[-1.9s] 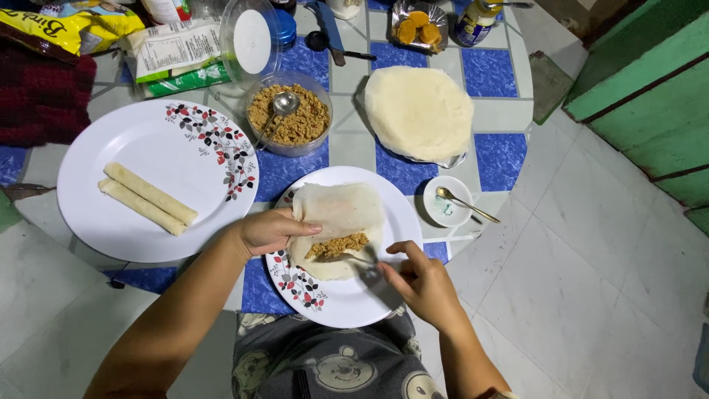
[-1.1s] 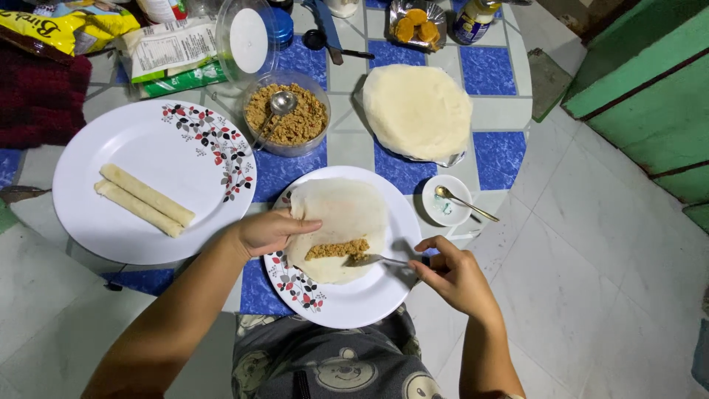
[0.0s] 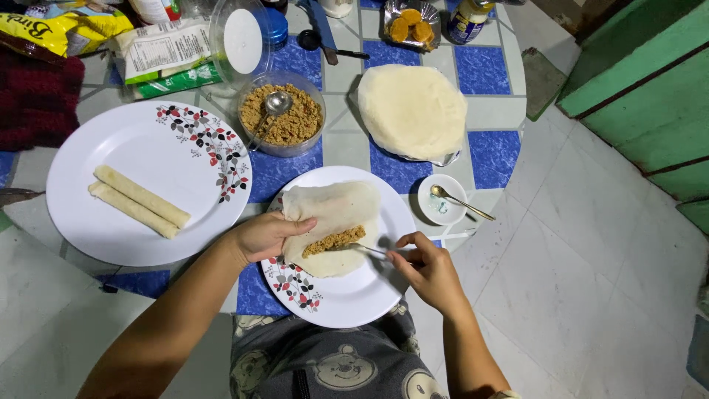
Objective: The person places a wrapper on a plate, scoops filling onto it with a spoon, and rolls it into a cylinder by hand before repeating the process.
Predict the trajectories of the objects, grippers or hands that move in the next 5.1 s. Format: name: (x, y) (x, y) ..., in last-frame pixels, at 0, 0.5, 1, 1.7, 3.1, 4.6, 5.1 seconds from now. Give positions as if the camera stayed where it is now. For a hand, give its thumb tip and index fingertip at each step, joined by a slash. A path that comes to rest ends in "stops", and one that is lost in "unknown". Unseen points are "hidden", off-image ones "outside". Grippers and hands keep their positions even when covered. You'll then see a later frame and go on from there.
silver spoon with ornate handle: (368, 248) (351, 255) (352, 251) (348, 249) (379, 239) (356, 246) (366, 226)
right hand: (393, 257)/(398, 249) (380, 266)/(386, 256) (380, 261)/(388, 245) (379, 262)/(386, 248) (408, 250)/(418, 244) (392, 254)/(397, 248) (396, 225)/(407, 221)

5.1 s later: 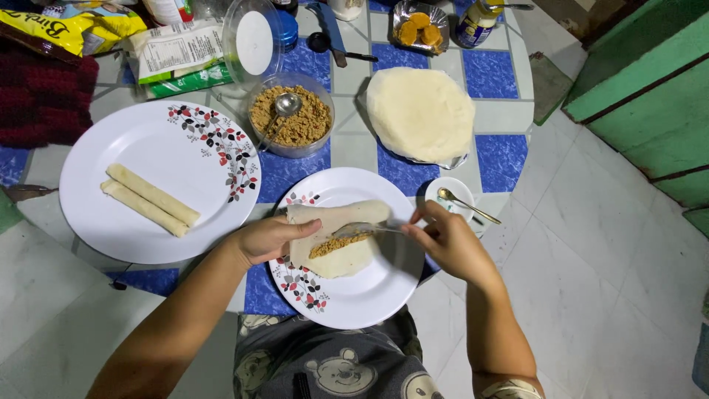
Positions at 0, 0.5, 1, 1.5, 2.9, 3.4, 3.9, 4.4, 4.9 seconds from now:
silver spoon with ornate handle: (374, 228) (370, 245) (369, 247) hidden (338, 134) stops
left hand: (315, 224)/(334, 223) (312, 215)/(333, 215) (312, 217)/(333, 215) (312, 219)/(332, 214) (319, 295)/(324, 280) (367, 312)/(369, 271) (380, 279)/(362, 239) (383, 282)/(365, 243) (376, 286)/(368, 250)
right hand: (403, 229)/(414, 225) (403, 259)/(410, 251) (398, 262)/(407, 255) (416, 189)/(426, 181) (371, 295)/(363, 264) (368, 245)/(360, 206) (370, 219)/(355, 196) stops

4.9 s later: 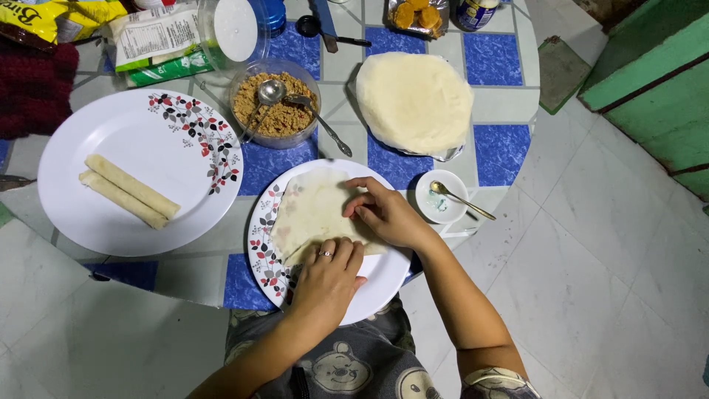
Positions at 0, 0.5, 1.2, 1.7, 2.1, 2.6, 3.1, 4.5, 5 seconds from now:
spring roll wrapper with filling: (322, 219) (322, 218) (329, 220) (327, 221) (328, 220) (329, 221) (327, 214) (330, 207) (327, 205)
left hand: (363, 281)/(356, 244) (344, 277)/(351, 250) (324, 271)/(329, 234) (319, 272)/(324, 242) (318, 270)/(320, 241) (319, 262)/(320, 247) (319, 254)/(322, 241) (302, 236)/(305, 234) (275, 224)/(269, 223)
right hand: (359, 211)/(346, 186) (358, 211)/(347, 184) (346, 263)/(343, 220) (347, 265)/(343, 224) (352, 263)/(351, 217) (350, 261)/(355, 225) (349, 249)/(356, 194) (326, 248)/(312, 224) (331, 254)/(293, 225)

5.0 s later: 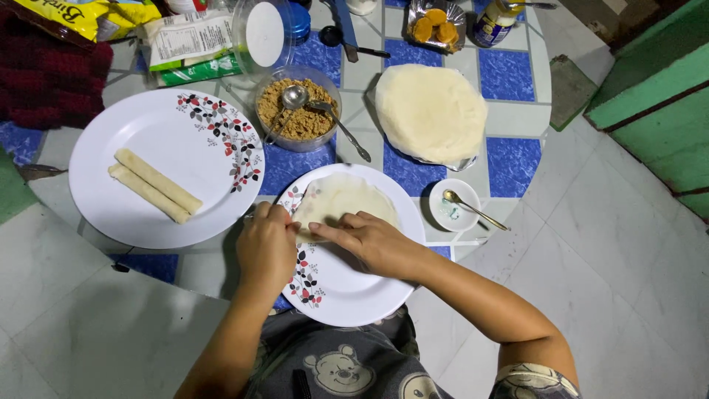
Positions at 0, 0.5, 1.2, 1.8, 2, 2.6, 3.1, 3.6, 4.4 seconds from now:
left hand: (293, 224)/(288, 223) (305, 236)/(298, 208) (313, 239)/(324, 228) (316, 252)/(332, 229) (324, 253)/(341, 222) (337, 255)/(381, 226) (340, 257)/(377, 232) (335, 260)/(381, 231) (315, 264)/(320, 240)
right hand: (346, 255)/(313, 225) (349, 252)/(311, 211) (348, 240)/(333, 199) (371, 241)/(368, 197) (386, 242)/(388, 205) (405, 232)/(423, 200) (393, 232)/(409, 198) (391, 233)/(419, 208) (383, 237)/(383, 224)

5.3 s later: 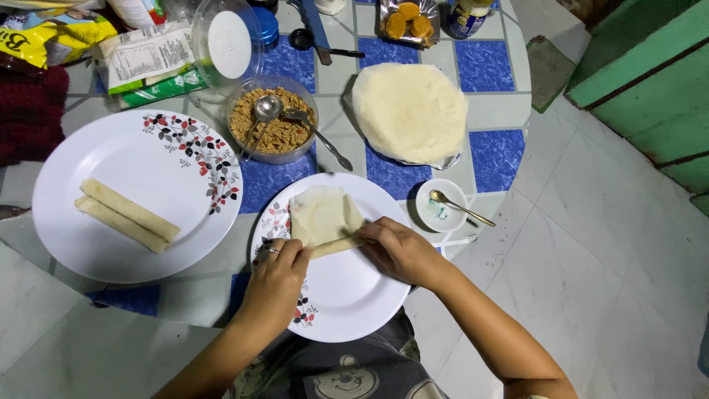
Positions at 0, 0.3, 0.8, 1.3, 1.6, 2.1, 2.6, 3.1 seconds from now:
left hand: (290, 276)/(305, 248) (285, 264)/(301, 242) (287, 253)/(302, 237) (300, 259)/(303, 238) (299, 253)/(300, 237) (280, 255)/(302, 234) (294, 258)/(298, 240) (302, 254)/(296, 248)
right hand: (364, 250)/(363, 230) (364, 239)/(365, 212) (360, 224)/(366, 191) (360, 238)/(365, 221) (361, 235)/(365, 218) (363, 240)/(362, 221) (366, 236)/(370, 208) (368, 237)/(377, 212)

